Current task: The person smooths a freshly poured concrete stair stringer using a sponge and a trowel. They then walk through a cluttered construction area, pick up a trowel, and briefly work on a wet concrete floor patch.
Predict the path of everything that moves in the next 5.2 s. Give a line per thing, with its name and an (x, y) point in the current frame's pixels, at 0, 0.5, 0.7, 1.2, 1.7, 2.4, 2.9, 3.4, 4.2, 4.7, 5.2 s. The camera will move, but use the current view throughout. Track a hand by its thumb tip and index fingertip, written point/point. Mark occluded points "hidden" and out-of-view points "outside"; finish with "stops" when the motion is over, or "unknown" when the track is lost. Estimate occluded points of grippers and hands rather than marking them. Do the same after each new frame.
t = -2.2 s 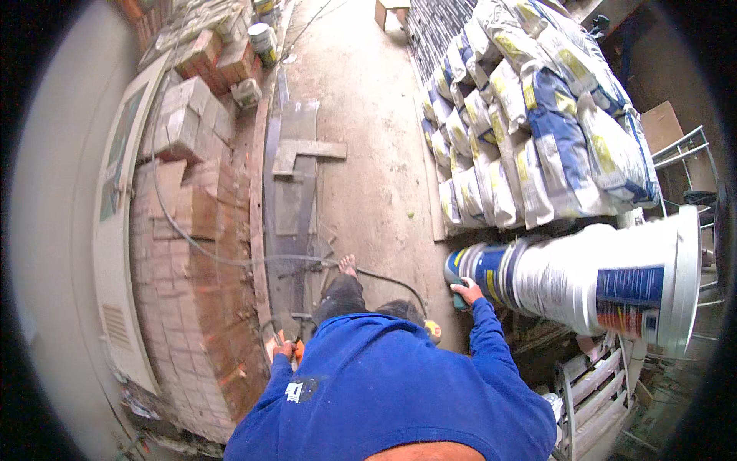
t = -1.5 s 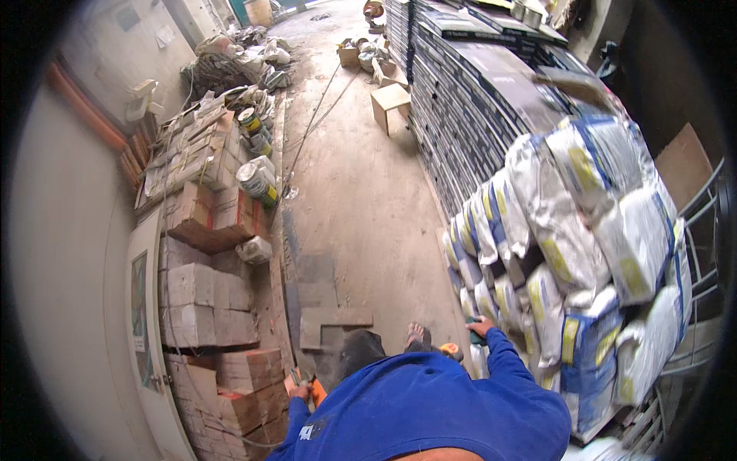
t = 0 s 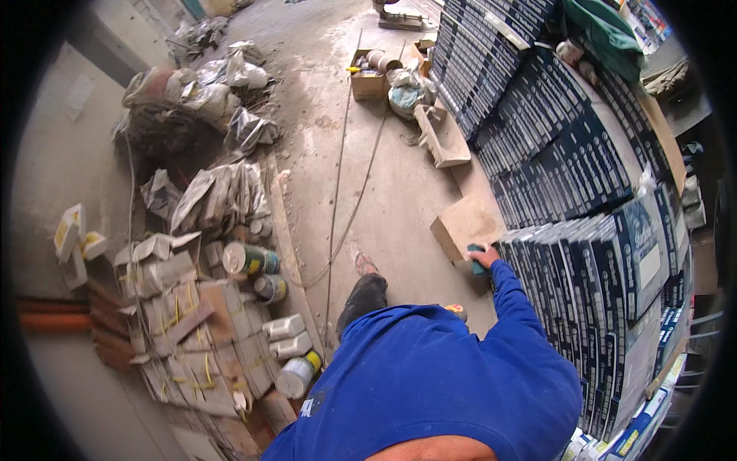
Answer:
teal sponge: (476, 258) (439, 235) (420, 188) (362, 71) (359, 60) outside outside outside (189, 17) (184, 26) (179, 36)
orange plastering float: (290, 332) (251, 241) (248, 211) (235, 136) (231, 88) (261, 61) (240, 39) (254, 29) (221, 32) (230, 15) (228, 9)
pointed metal trowel: (282, 307) (252, 216) (245, 190) (235, 123) (232, 80) (254, 62) (236, 39) (247, 33) (212, 40) (225, 23) (222, 18)
left hand: (330, 366)/(326, 369) (255, 233)/(253, 239) (248, 202)/(245, 208) (257, 158)/(255, 162) (233, 81)/(232, 86) (261, 59)/(260, 63) (242, 36)/(240, 41) (251, 29)/(253, 31) (219, 34)/(219, 34) (230, 15)/(230, 16) (224, 13)/(229, 11)
right hand: (468, 255)/(478, 248) (426, 225)/(440, 227) (407, 177)/(422, 182) (352, 68)/(365, 70) (350, 56)/(364, 61) outside outside outside (186, 16)/(187, 17) (177, 34)/(177, 36) (175, 36)/(175, 39)

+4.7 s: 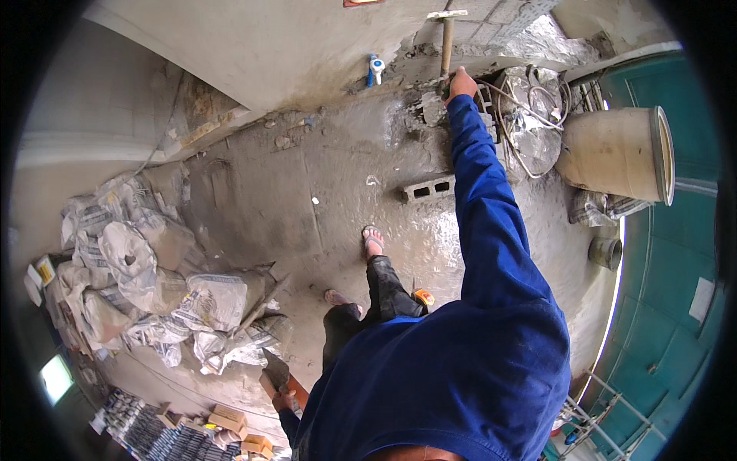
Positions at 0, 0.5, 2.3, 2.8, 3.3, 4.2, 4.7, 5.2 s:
teal sponge: (459, 119) (445, 82) hidden hidden (201, 375) (155, 385) (133, 385) (142, 429)
orange plastering float: (289, 393) (309, 397) (375, 437) (325, 457) outside (228, 448) (205, 443) (199, 437)
pointed metal trowel: (276, 373) (290, 377) (361, 436) (313, 452) (269, 456) (222, 445) (203, 441) (198, 441)
left hand: (293, 389)/(286, 392) (303, 387)/(311, 393) (369, 436)/(375, 435) (323, 455)/(325, 454) (276, 459)/(279, 459) (223, 446)/(228, 446) (201, 441)/(206, 440) (195, 435)/(199, 434)
right hand: (454, 71)/(448, 71) (445, 63)/(436, 66) (203, 294)/(206, 290) (237, 360)/(238, 352) (187, 368)/(192, 369) (150, 384)/(152, 381) (131, 385)/(131, 383) (140, 429)/(139, 427)

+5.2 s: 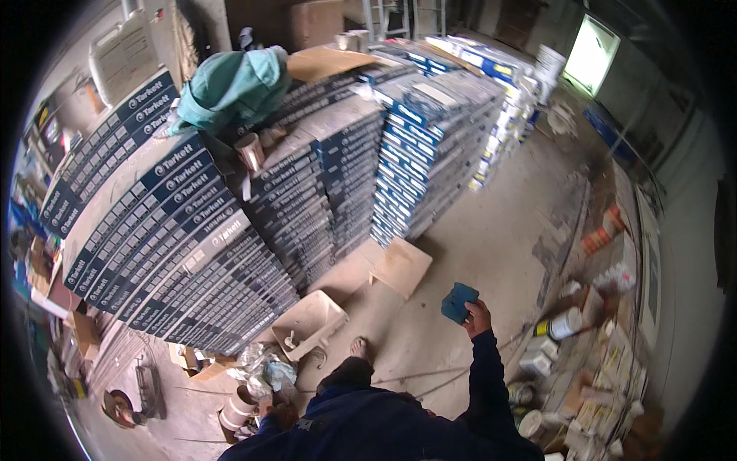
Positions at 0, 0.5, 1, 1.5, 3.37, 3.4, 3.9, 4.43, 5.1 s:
teal sponge: (458, 303) (388, 226) (283, 122) (267, 133) hidden hidden hidden hidden hidden
orange plastering float: (276, 408) (296, 389) hidden hidden outside outside outside outside outside
pointed metal trowel: (273, 394) (290, 359) hidden hidden (287, 395) (283, 400) (260, 428) outside (192, 450)
left hand: (288, 398)/(283, 397) (300, 377)/(294, 376) (359, 402)/(346, 399) (385, 399)/(370, 399) (332, 459)/outside outside outside outside outside
right hand: (468, 305)/(471, 297) (396, 224)/(394, 218) (301, 125)/(295, 117) (276, 139)/(271, 126) (299, 410)/(299, 406) (293, 413)/(293, 409) (257, 428)/(265, 429) outside (206, 456)/(205, 452)

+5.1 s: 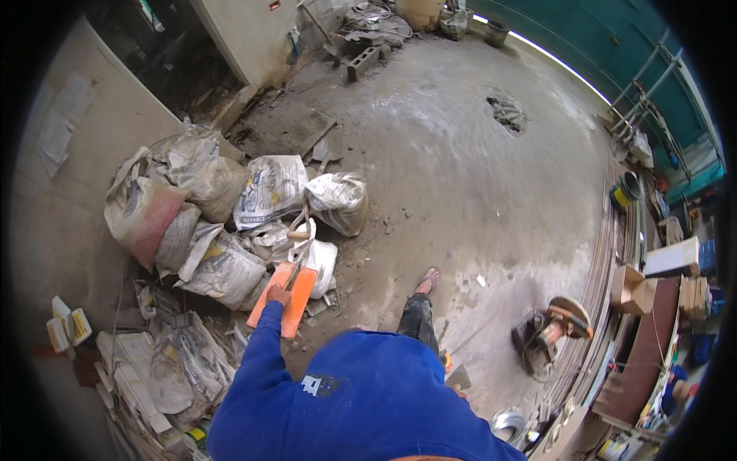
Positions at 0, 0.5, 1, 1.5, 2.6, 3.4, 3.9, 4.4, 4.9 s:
orange plastering float: (283, 300) (336, 290) (341, 229) (308, 111) (277, 81) (293, 89) (298, 80) stops
pointed metal trowel: (458, 381) (525, 224) (494, 184) (450, 124) (332, 52) (314, 73) (311, 66) stops
left hand: (288, 293)/(281, 292) (327, 282)/(322, 284) (333, 215)/(330, 220) (309, 103)/(301, 108) (283, 76)/(279, 79) (287, 87)/(284, 90) (296, 29)/(293, 28) stops
right hand: (439, 388)/(441, 392) (519, 240)/(523, 242) (490, 193)/(496, 195) (448, 132)/(452, 133) (328, 51)/(332, 56) (311, 77)/(314, 79) (308, 70)/(310, 74) stops

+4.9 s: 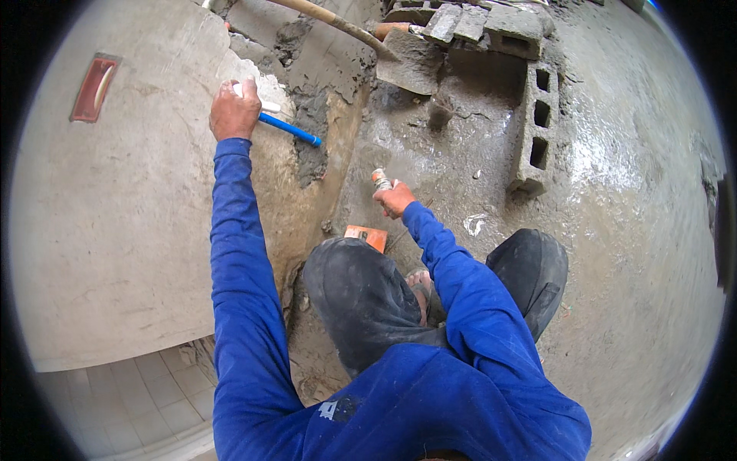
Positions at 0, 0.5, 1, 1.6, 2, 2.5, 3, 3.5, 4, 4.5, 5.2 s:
pointed metal trowel: (377, 169) (370, 171) (378, 169) (382, 170) (400, 178) (376, 166) (381, 157) (407, 160) (437, 143) (385, 173) (391, 177)
thin metal rod: (397, 240) (397, 240) (397, 240) (397, 240) (397, 240) (397, 240) (397, 240) (399, 207) (400, 172) (367, 195) (371, 191)
left hand: (247, 82)/(234, 84) (249, 86)/(235, 83) (248, 85)/(238, 80) (239, 95)/(227, 86) (401, 236)/(395, 232) (358, 174)/(367, 174) (375, 155)/(377, 158) (411, 221)/(406, 216) (407, 196)/(406, 194) (365, 220)/(364, 205) (374, 217)/(370, 199)
right hand: (374, 194)/(383, 195) (370, 196)/(378, 195) (376, 192)/(384, 194) (380, 195)/(389, 195) (405, 200)/(410, 200) (380, 187)/(385, 185) (381, 181)/(387, 180) (413, 185)/(419, 184) (442, 174)/(447, 173) (385, 193)/(395, 188) (392, 196)/(403, 187)

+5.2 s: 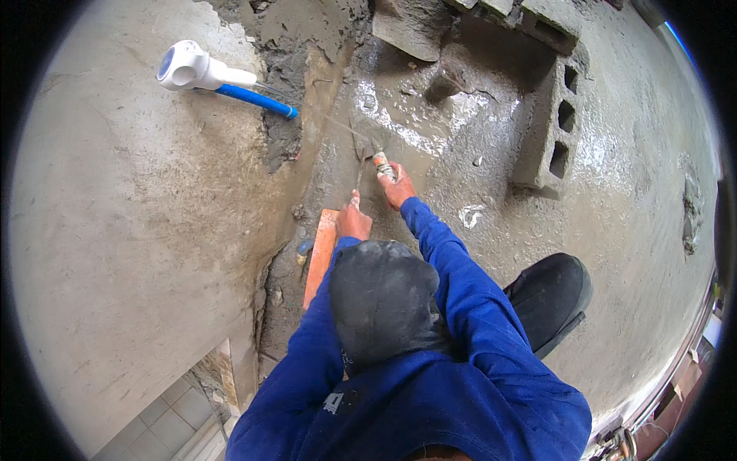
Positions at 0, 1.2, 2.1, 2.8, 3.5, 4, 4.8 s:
pointed metal trowel: (375, 152) (400, 147) (372, 154) (379, 150) (376, 156) (372, 147) (375, 145)
thin metal rod: (359, 176) hidden (366, 175) (369, 165) (355, 168) (352, 165) (349, 159)
left hand: (356, 200)/(350, 178) (354, 173)/(352, 162) (365, 179)/(362, 182) (358, 179)/(355, 182) (354, 177)/(351, 179) (340, 181)/(340, 181) (353, 177)/(350, 172)
right hand: (377, 176)/(389, 164) (402, 178)/(413, 170) (377, 183)/(386, 182) (381, 183)/(389, 183) (382, 187)/(391, 183) (372, 178)/(382, 177) (374, 176)/(383, 169)

